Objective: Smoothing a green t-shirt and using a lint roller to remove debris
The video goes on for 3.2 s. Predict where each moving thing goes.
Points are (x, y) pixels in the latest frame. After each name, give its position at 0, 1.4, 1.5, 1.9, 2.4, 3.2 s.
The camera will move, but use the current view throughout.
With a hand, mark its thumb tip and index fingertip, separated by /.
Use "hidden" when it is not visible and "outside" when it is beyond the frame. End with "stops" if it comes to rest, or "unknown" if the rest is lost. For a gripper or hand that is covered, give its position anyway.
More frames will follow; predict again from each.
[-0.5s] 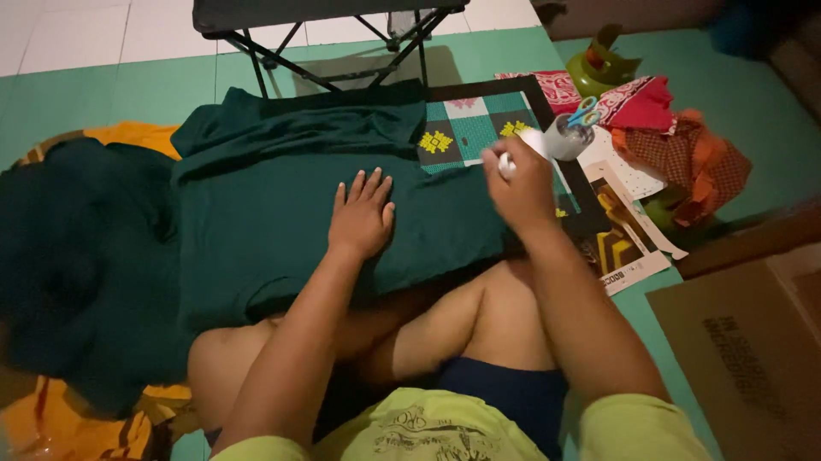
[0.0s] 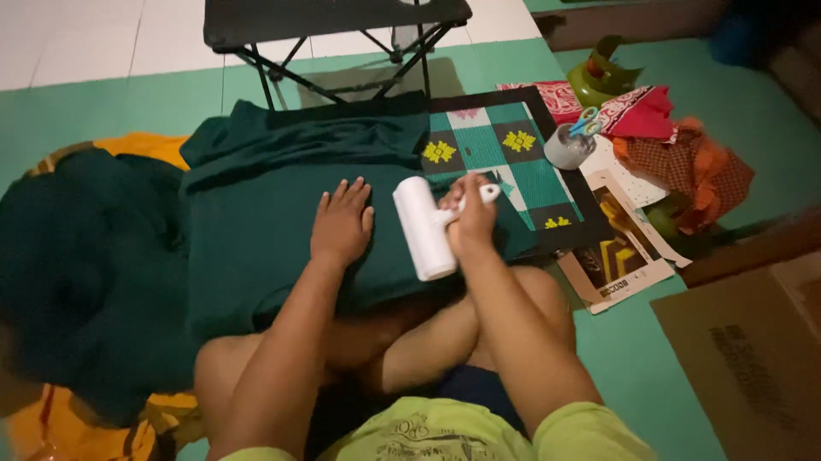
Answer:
white lint roller: (428, 227) (462, 200) (426, 217) (511, 205) (413, 224) (494, 168)
left hand: (371, 210)/(368, 190) (369, 209)/(368, 187) (369, 209)/(368, 187) (369, 210)/(367, 189) (368, 209)/(368, 186) (381, 249)/(376, 213)
right hand: (470, 173)/(464, 183) (503, 139)/(498, 149) (459, 156)/(452, 168) (551, 151)/(549, 159) (443, 162)/(436, 171) (426, 193)/(443, 182)

